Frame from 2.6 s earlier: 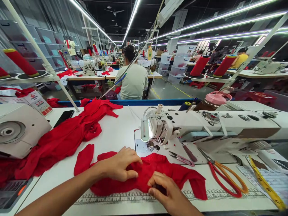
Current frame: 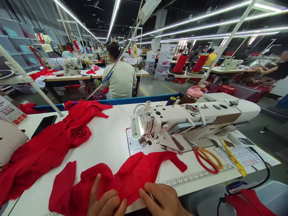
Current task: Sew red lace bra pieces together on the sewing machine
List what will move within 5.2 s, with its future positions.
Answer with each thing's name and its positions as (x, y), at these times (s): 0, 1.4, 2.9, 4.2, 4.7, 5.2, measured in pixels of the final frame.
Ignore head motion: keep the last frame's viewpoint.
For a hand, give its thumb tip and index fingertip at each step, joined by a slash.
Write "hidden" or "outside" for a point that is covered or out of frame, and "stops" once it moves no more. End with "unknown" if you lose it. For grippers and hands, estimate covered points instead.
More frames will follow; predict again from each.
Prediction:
red lace bra: (118, 180) (117, 167) (117, 156) (118, 150) (118, 151) (123, 149)
left hand: (120, 198)/(125, 204) (126, 163)/(124, 166) (140, 163)/(140, 159) (140, 154)/(141, 149) (144, 154)/(144, 149) (142, 152)/(143, 155)
right hand: (149, 193)/(142, 196) (139, 154)/(135, 157) (148, 160)/(141, 156) (152, 152)/(144, 145) (150, 152)/(146, 150) (151, 149)/(149, 151)

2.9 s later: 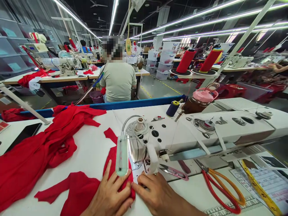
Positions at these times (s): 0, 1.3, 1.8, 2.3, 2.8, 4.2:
red lace bra: (101, 183) (104, 173) (102, 176) (108, 174) (107, 174) (111, 181)
left hand: (130, 194)/(131, 187) (132, 178)/(134, 170) (135, 182)/(136, 174) (133, 179)/(134, 182) (127, 174)/(129, 175) (139, 189)/(142, 184)
right hand: (142, 189)/(132, 183) (148, 174)/(137, 165) (145, 174)/(140, 172) (147, 171)/(143, 175) (144, 179)/(138, 180) (146, 177)/(140, 180)

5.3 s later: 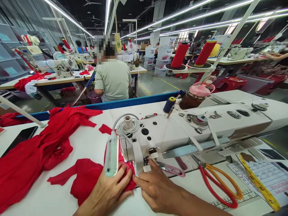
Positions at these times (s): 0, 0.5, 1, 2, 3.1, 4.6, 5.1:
red lace bra: (100, 174) (100, 169) (100, 165) (92, 174) (99, 170) hidden (98, 157)
left hand: (132, 188)/(131, 172) (127, 185)/(129, 168) unknown
right hand: (144, 188)/(136, 184) (143, 184)/(133, 175) (142, 175)/(141, 179) (139, 178)/(136, 178) (143, 184)/(138, 185) (143, 173)/(143, 182) (145, 168)/(146, 178)

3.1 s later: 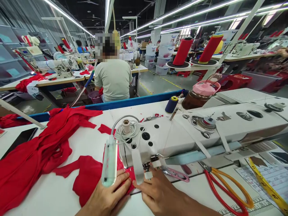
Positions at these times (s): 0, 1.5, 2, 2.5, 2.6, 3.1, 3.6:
red lace bra: (98, 174) hidden (97, 160) (89, 190) (89, 194) (90, 215) outside
right hand: (144, 189)/(139, 190) (144, 177)/(144, 186) (146, 171)/(148, 183) (141, 187)/(133, 189) (136, 211)/(126, 214) outside unknown

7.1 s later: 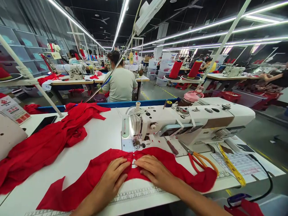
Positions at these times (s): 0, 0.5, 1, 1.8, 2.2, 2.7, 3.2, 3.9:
left hand: (124, 173)/(132, 165) (120, 179)/(132, 164) (118, 192)/(133, 162) (120, 192)/(133, 162) (119, 194)/(133, 162) (122, 194)/(132, 162) (122, 193)/(132, 162) (119, 192)/(133, 162)
right hand: (141, 171)/(134, 165) (145, 183)/(134, 158) (146, 185)/(135, 158) (147, 184)/(135, 158) (147, 184)/(135, 158) (146, 186)/(135, 158) (148, 187)/(135, 158) (149, 189)/(135, 158)

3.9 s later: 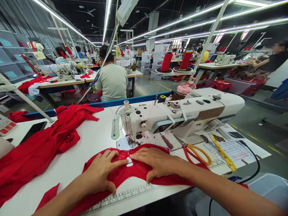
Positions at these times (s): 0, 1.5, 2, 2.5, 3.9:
red lace bra: (130, 169) hidden outside (121, 177) (183, 209)

